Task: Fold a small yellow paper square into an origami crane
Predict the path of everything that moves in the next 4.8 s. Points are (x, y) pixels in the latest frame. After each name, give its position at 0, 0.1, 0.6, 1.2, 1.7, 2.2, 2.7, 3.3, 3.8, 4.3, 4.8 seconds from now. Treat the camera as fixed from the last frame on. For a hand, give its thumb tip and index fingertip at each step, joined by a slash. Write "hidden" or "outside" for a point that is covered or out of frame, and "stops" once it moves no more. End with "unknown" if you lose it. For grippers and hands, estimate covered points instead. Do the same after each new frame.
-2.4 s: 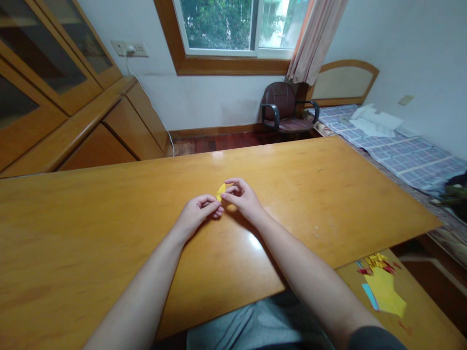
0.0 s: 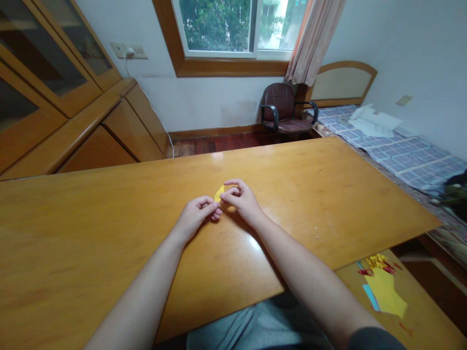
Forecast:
left hand: (220, 204)/(218, 209) (220, 204)/(218, 209) (220, 204)/(217, 209) (220, 204)/(218, 208) (219, 204)/(218, 208) (220, 203)/(218, 207) (220, 203)/(218, 206) (213, 197)/(213, 200) (209, 194)/(211, 196) stops

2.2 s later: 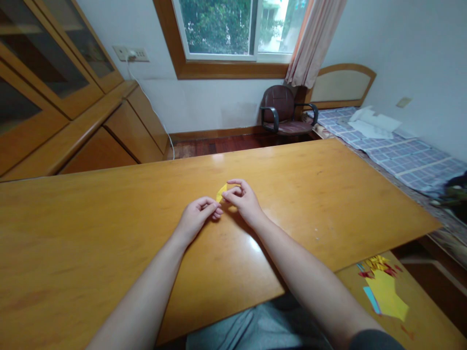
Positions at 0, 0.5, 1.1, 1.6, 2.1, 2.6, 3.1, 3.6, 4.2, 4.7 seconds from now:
left hand: (221, 205)/(218, 208) (220, 204)/(219, 208) (213, 198)/(214, 202) (210, 195)/(211, 197) (210, 196)/(211, 197) (210, 195)/(212, 196) (210, 196)/(212, 197) (210, 196)/(212, 196) (209, 196)/(210, 196) (218, 202)/(216, 200)
right hand: (224, 194)/(230, 184) (224, 194)/(229, 185) (223, 199)/(226, 187) (222, 199)/(225, 195) (224, 198)/(225, 196) (224, 199)/(224, 196) (224, 199)/(224, 197) (223, 200)/(223, 198) (223, 197)/(227, 192) (222, 198)/(226, 192)

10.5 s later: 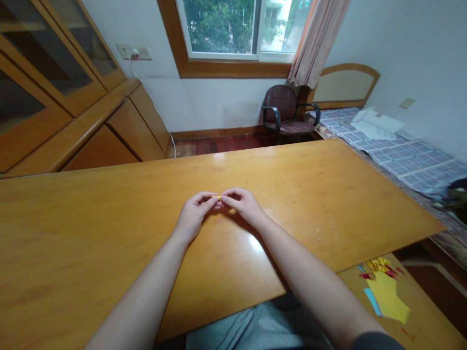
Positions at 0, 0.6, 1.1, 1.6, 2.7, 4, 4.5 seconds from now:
left hand: (218, 199)/(217, 197) (216, 198)/(218, 199) (218, 198)/(217, 200) (215, 196)/(218, 199) (217, 198)/(215, 198) (222, 203)/(222, 207) (220, 201)/(218, 205)

